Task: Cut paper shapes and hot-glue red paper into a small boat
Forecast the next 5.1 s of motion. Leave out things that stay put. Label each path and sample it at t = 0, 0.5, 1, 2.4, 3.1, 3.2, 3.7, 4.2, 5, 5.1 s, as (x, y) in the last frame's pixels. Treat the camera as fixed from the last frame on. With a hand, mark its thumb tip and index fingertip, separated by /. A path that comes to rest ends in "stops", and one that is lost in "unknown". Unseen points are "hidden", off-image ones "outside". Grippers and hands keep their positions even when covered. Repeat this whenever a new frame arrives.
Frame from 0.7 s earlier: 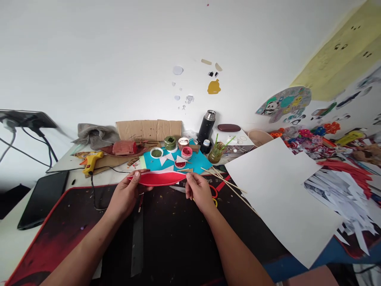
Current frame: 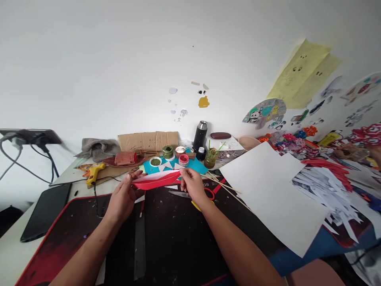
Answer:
red and white paper boat: (158, 180) (161, 180) (159, 180) (156, 190) (159, 185) (158, 186) (162, 189) stops
left hand: (132, 172)/(142, 172) (139, 175)/(142, 171) (140, 176)/(141, 173) (143, 178)/(145, 174) (162, 191)/(160, 180) (162, 190)/(159, 180) (165, 189)/(161, 180) (163, 189)/(161, 180) (163, 189)/(160, 179) (163, 189)/(159, 177)
right hand: (179, 168)/(179, 176) (181, 169)/(180, 175) (180, 172)/(179, 175) (168, 188)/(167, 187) (167, 189)/(167, 188) (167, 189)/(167, 190) (167, 188)/(168, 192) (169, 188)/(172, 195) stops

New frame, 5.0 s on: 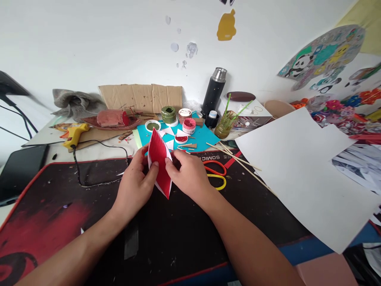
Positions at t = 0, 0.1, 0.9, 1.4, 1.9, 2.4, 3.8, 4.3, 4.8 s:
red and white paper boat: (160, 162) (160, 162) (162, 162) (162, 162) (159, 161) (153, 159) (142, 146) (149, 151) (154, 145)
left hand: (159, 160)/(156, 146) (159, 160)/(155, 145) (160, 160)/(157, 148) (160, 161)/(156, 148) (156, 159)/(151, 148) (152, 158)/(147, 146) (138, 145)/(138, 143) (121, 139)/(128, 138) (124, 139)/(128, 141)
right hand: (167, 159)/(170, 166) (167, 160)/(171, 166) (168, 161)/(172, 167) (167, 160)/(171, 166) (162, 162)/(166, 164) (157, 165)/(158, 164) (164, 154)/(167, 154) (173, 148)/(175, 153) (187, 137)/(185, 143)

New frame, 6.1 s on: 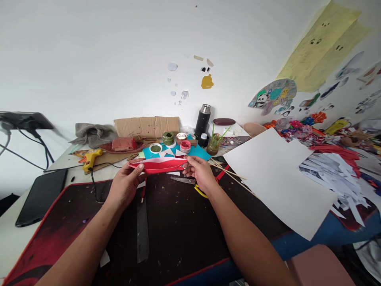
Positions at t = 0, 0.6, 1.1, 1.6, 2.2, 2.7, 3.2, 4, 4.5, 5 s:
red and white paper boat: (163, 165) (162, 164) (162, 164) (162, 164) (162, 163) (164, 163) (164, 165) (164, 167) (163, 167) (151, 165)
left hand: (145, 163)/(143, 159) (143, 162)/(142, 160) (136, 160)/(140, 158) (133, 158)/(138, 160) (136, 161)/(134, 161) (133, 163)/(133, 161) (133, 164)/(131, 164) (139, 169)/(139, 162) (137, 166)/(134, 165) (148, 169)/(144, 169)
right hand: (185, 156)/(185, 159) (186, 153)/(184, 158) (186, 154)/(186, 159) (187, 154)/(186, 159) (188, 152)/(189, 160) (191, 150)/(192, 159) (189, 150)/(192, 161) (187, 151)/(191, 162) (186, 152)/(187, 162) (179, 159)/(177, 163)

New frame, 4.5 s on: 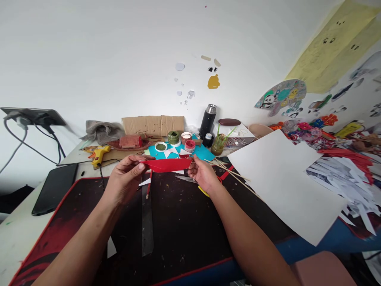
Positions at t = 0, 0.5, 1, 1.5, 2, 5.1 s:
red and white paper boat: (168, 165) (157, 162) (160, 166) (142, 163) (153, 160) hidden
yellow hot glue gun: (99, 154) (99, 154) (99, 154) (99, 154) (99, 154) (78, 147)
left hand: (144, 163)/(141, 162) (154, 166)/(151, 166) (167, 177)/(169, 177) (168, 177)/(169, 177) (165, 176)/(165, 177) unknown
right hand: (191, 151)/(192, 161) (184, 158)/(182, 161) (170, 175)/(166, 173) (172, 173)/(168, 175) (170, 175)/(167, 176) (80, 154)/(85, 160)

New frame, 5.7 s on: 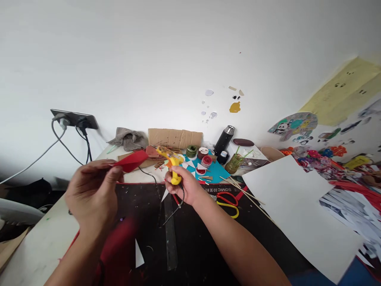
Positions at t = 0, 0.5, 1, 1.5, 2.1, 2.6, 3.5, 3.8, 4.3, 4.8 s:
red and white paper boat: (131, 162) (184, 168) (184, 171) (180, 168) (177, 167) (177, 167) (176, 168) (177, 168) (177, 170) (178, 172)
yellow hot glue gun: (173, 161) (223, 175) (222, 181) (219, 183) stops
left hand: (126, 164)/(109, 171) (182, 177)/(172, 175) (179, 184)/(176, 181) (173, 185)/(177, 182) stops
right hand: (169, 166)/(171, 173) (209, 182)/(201, 184) (209, 188)/(197, 200) (206, 191)/(196, 206) (203, 193)/(201, 211) (203, 192)/(200, 210) (203, 192)/(200, 209) (203, 192)/(199, 208) (204, 192)/(202, 210) (205, 191)/(202, 210)

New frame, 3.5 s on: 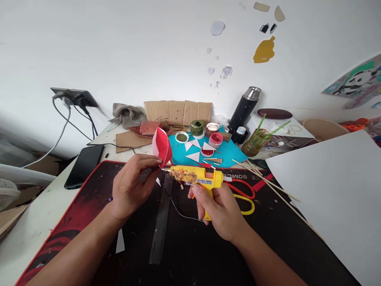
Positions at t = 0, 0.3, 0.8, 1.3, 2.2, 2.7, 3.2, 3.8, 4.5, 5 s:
red and white paper boat: (162, 147) (163, 147) (164, 149) (165, 152) stops
right hand: (192, 182)/(191, 202) (192, 182)/(190, 201) (193, 182)/(193, 204) (194, 181)/(194, 204) (196, 181)/(194, 203) (194, 182)/(195, 205) (194, 182)/(196, 205) stops

